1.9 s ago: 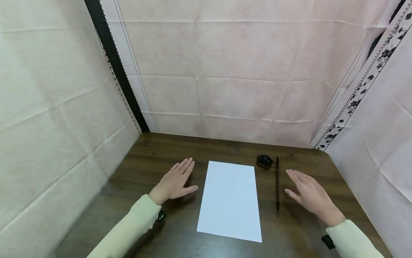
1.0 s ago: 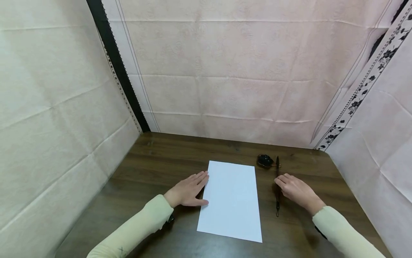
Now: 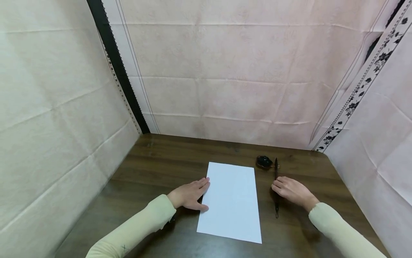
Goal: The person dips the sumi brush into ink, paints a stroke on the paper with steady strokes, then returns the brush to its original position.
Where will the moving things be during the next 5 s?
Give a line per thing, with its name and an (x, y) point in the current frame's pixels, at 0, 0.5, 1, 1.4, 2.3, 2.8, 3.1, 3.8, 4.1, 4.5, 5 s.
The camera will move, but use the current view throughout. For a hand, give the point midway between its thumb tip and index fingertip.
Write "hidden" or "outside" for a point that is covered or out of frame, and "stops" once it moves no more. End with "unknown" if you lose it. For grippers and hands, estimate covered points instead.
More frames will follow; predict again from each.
dark wooden sumi brush: (276, 187) (276, 187) (273, 184) (274, 173) (278, 139) (282, 128) (280, 129) (276, 144) stops
right hand: (275, 187) (275, 188) (273, 184) (274, 173) (275, 139) (278, 130) (276, 131) (271, 146) stops

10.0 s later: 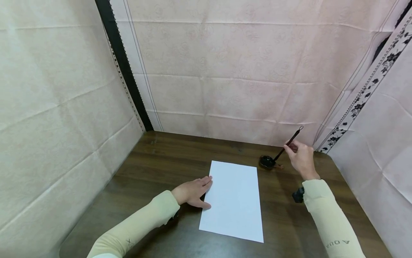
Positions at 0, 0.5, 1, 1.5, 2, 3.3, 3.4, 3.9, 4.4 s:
dark wooden sumi brush: (287, 145) (287, 142) (287, 143) (288, 144) (288, 144) (255, 141) (250, 144) (232, 157) (227, 165)
right hand: (283, 145) (283, 142) (282, 143) (283, 145) (285, 144) (248, 145) (243, 147) (227, 161) (222, 170)

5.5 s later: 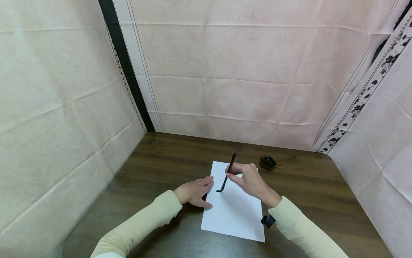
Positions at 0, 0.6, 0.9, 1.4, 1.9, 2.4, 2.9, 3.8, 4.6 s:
dark wooden sumi brush: (229, 170) (235, 170) (238, 171) (247, 172) (253, 172) (262, 159) (278, 146) (290, 154) (284, 173)
right hand: (223, 175) (229, 176) (234, 177) (242, 177) (249, 178) (258, 163) (273, 149) (288, 155) (282, 176)

